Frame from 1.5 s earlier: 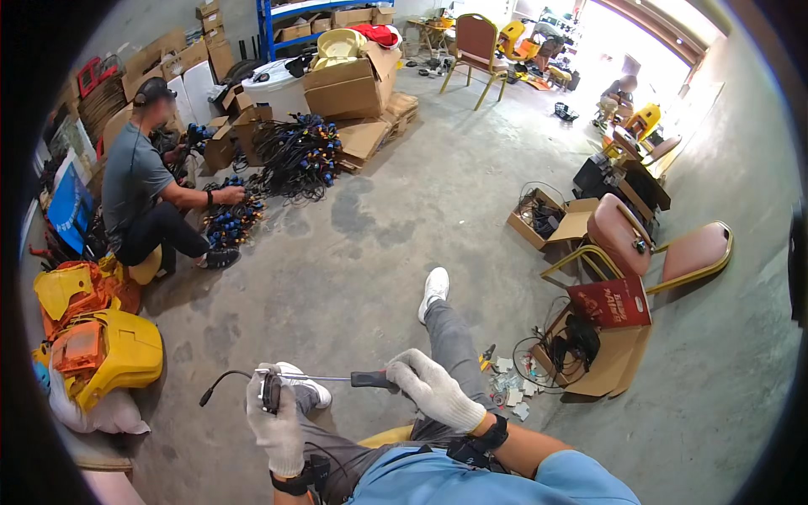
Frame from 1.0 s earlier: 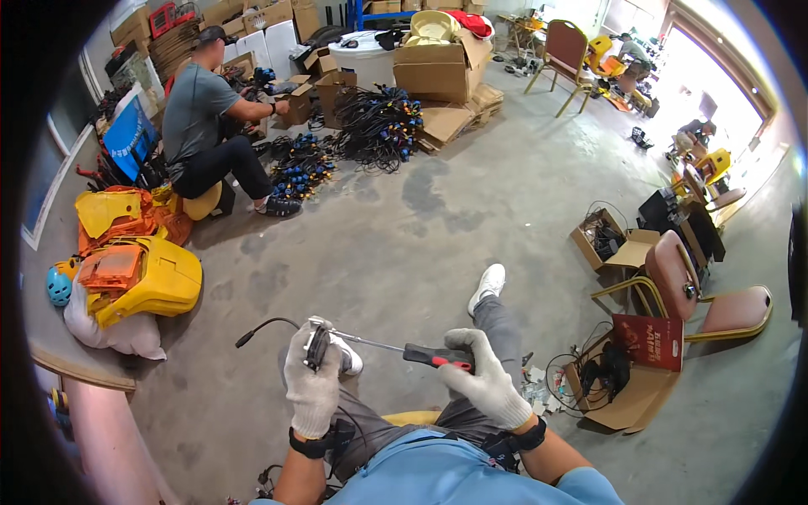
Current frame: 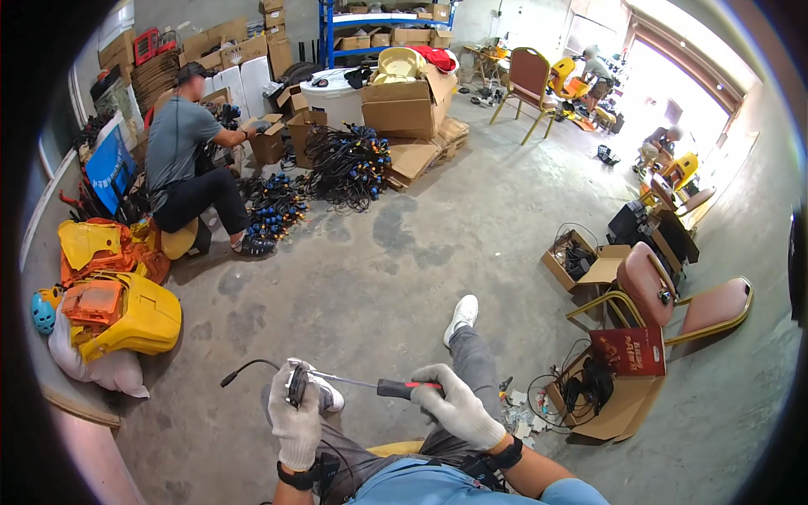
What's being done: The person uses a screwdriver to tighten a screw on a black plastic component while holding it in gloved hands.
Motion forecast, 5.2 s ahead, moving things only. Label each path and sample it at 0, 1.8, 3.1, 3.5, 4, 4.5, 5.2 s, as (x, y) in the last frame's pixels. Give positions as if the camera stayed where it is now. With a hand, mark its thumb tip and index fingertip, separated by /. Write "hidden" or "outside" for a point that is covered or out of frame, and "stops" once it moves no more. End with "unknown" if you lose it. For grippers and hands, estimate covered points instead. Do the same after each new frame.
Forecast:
black oval component with metal bracket and cable: (297, 385) (296, 380) (287, 368) (293, 382) (297, 379) (303, 390) (289, 437)
screwdriver with black and red handle: (377, 386) (375, 385) (403, 373) (441, 339) (415, 312) (424, 420) (430, 431)
left hand: (311, 383)/(303, 367) (312, 382)/(305, 369) (308, 376)/(303, 362) (302, 385)/(302, 369) (289, 373)/(306, 367) (293, 392)/(314, 388) (284, 424)/(295, 444)
right hand: (414, 397)/(419, 375) (411, 397)/(412, 378) (433, 384)/(422, 369) (444, 380)/(431, 347) (410, 311)/(407, 310) (414, 418)/(416, 426) (417, 424)/(421, 432)

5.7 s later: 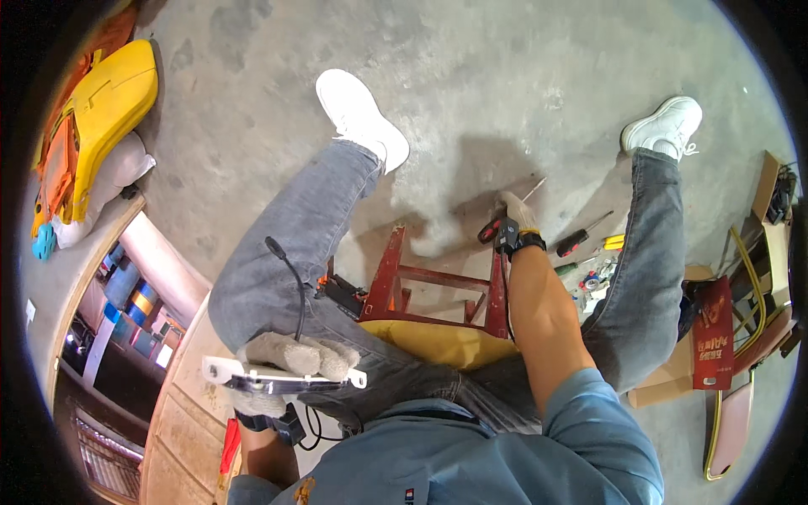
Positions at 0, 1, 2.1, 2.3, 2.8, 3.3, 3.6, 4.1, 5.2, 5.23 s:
black oval component with metal bracket and cable: (283, 380) (355, 469) (355, 477) (370, 493) (375, 498) outside (379, 496) outside (273, 492) (267, 489)
screwdriver with black and red handle: (510, 210) (505, 500) outside outside outside outside (474, 503) outside (499, 499) outside
left hand: (254, 367)/(290, 353) outside/(392, 444) (391, 488)/(382, 474) (400, 490)/(401, 481) (405, 493)/(407, 485) outside/(428, 489) (414, 504)/(421, 495) outside outside outside
right hand: (503, 193)/(502, 202) (427, 490)/(437, 468) outside/(412, 498) outside/(420, 497) outside/(424, 504) outside/(435, 504) outside/(441, 478) outside/(457, 490) outside/(520, 497) outside

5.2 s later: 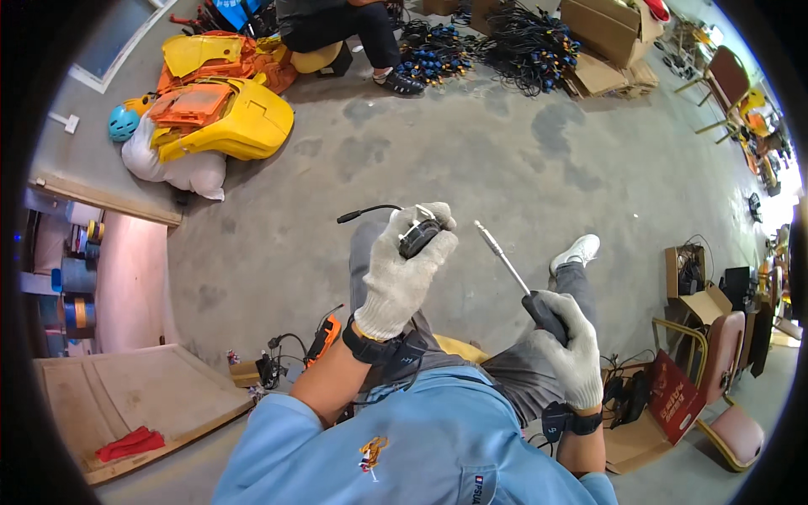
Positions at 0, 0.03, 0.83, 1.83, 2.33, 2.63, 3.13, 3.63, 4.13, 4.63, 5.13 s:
black oval component with metal bracket and cable: (418, 237) (415, 235) (421, 243) (421, 241) (420, 243) (423, 245) (418, 243) (417, 246) (434, 246) (430, 248) (438, 248)
screwdriver with black and red handle: (526, 293) (525, 294) (513, 297) (516, 299) (517, 295) (524, 287) (506, 282) (506, 280) (529, 281) stops
right hand: (534, 333)/(538, 298) (535, 336)/(538, 299) (528, 340)/(531, 300) (526, 346)/(531, 305) (542, 346)/(552, 303) (559, 328)/(580, 287) (543, 313)/(566, 284) (542, 312)/(556, 288) (564, 315)/(580, 286) (559, 320)/(571, 291) (558, 322)/(558, 304)

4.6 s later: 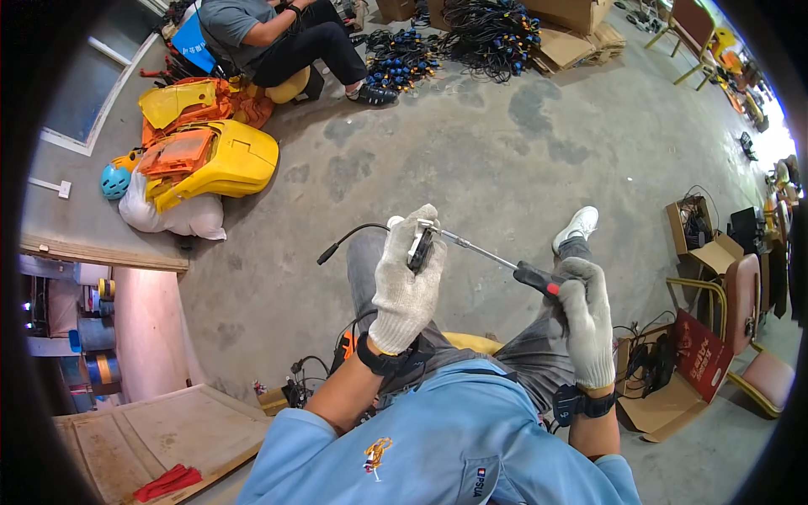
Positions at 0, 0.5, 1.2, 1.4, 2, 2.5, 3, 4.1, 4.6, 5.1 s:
black oval component with metal bracket and cable: (419, 249) (426, 248) (425, 247) (425, 245) (416, 246) (431, 242) (440, 250) (448, 247) (453, 235) (452, 237)
screwdriver with black and red handle: (518, 269) (520, 270) (521, 267) (522, 265) (559, 244) (544, 284) (507, 245) (504, 255) (507, 250) (508, 248)
left hand: (434, 243)/(427, 214) (441, 245)/(431, 212) (441, 245)/(431, 216) (442, 244)/(432, 215) (420, 229)/(420, 211) (373, 212)/(431, 211) (385, 221)/(440, 216) (455, 259)/(445, 232) (460, 258)/(456, 240) (458, 251)/(457, 233)
right hand: (558, 298)/(567, 267) (557, 301)/(556, 282) (566, 293)/(568, 271) (564, 292)/(565, 272) (598, 266)/(578, 259) (534, 274)/(531, 268) (476, 277)/(471, 267) (478, 290)/(468, 274) (478, 280)/(472, 263) (482, 279)/(472, 264)

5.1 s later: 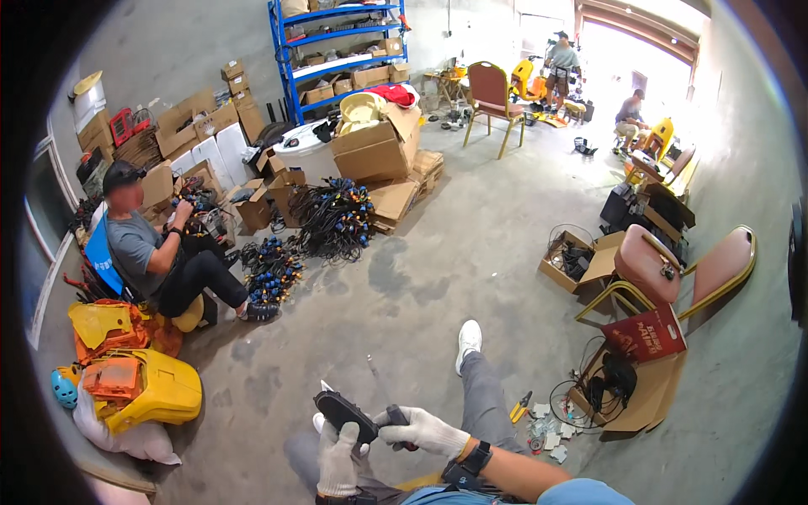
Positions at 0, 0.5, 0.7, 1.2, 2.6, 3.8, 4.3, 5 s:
black oval component with metal bracket and cable: (346, 417) (333, 422) (331, 422) (298, 430) (258, 434) outside outside outside
screwdriver with black and red handle: (391, 405) (451, 387) (448, 392) (450, 392) (457, 400) (453, 391) (449, 391) (433, 400)
left hand: (353, 424)/(350, 412) (348, 435)/(336, 416) (349, 436)/(335, 414) (286, 428)/(299, 422) (280, 434)/(274, 422) outside outside outside
right hand: (382, 436)/(373, 428) (438, 398)/(435, 399) (436, 405)/(434, 405) (436, 406)/(435, 404) (448, 394)/(448, 394) (442, 389)/(449, 394) (438, 397)/(443, 399) (429, 404)/(434, 407)

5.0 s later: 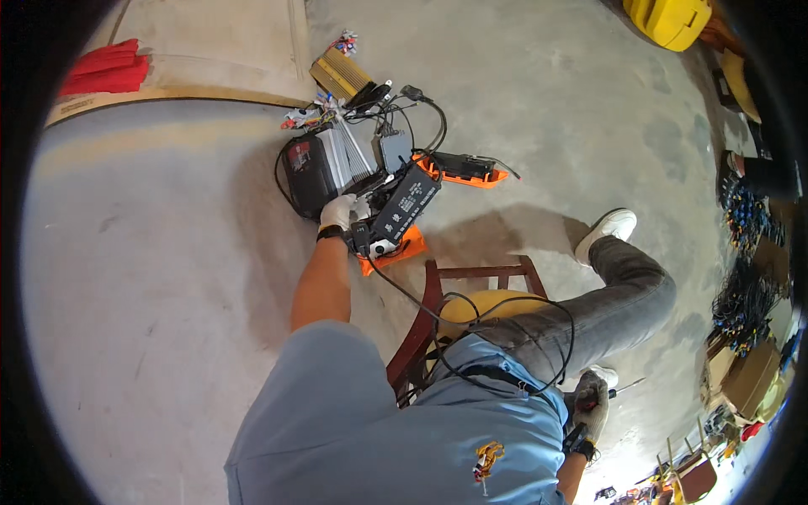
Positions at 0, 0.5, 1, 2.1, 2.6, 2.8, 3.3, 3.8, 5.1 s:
black oval component with metal bracket and cable: (362, 196) (380, 177) (380, 177) (380, 177) (380, 177) (380, 177) hidden hidden hidden
screwdriver with black and red handle: (606, 395) (618, 399) (623, 395) (625, 418) (619, 447) (613, 427) (608, 411) (619, 419) (629, 412)
black oval component with metal bracket and cable: hidden hidden hidden hidden hidden (402, 270) (426, 191) (679, 398) (638, 403)
left hand: (368, 198)/(372, 203) (382, 249)/(381, 254) (381, 222)/(381, 228) (423, 260)/(406, 248) (396, 279)/(394, 273) (404, 281)/(401, 281) (425, 190)/(426, 189) (664, 412)/(681, 390) (640, 424)/(659, 398)
right hand: (606, 389)/(600, 388) (614, 387)/(603, 390) (618, 383)/(610, 391) (633, 428)/(629, 428) (615, 419)/(606, 422) (611, 415)/(603, 412) (605, 397)/(601, 394) (616, 416)/(612, 407) (617, 415)/(629, 394)

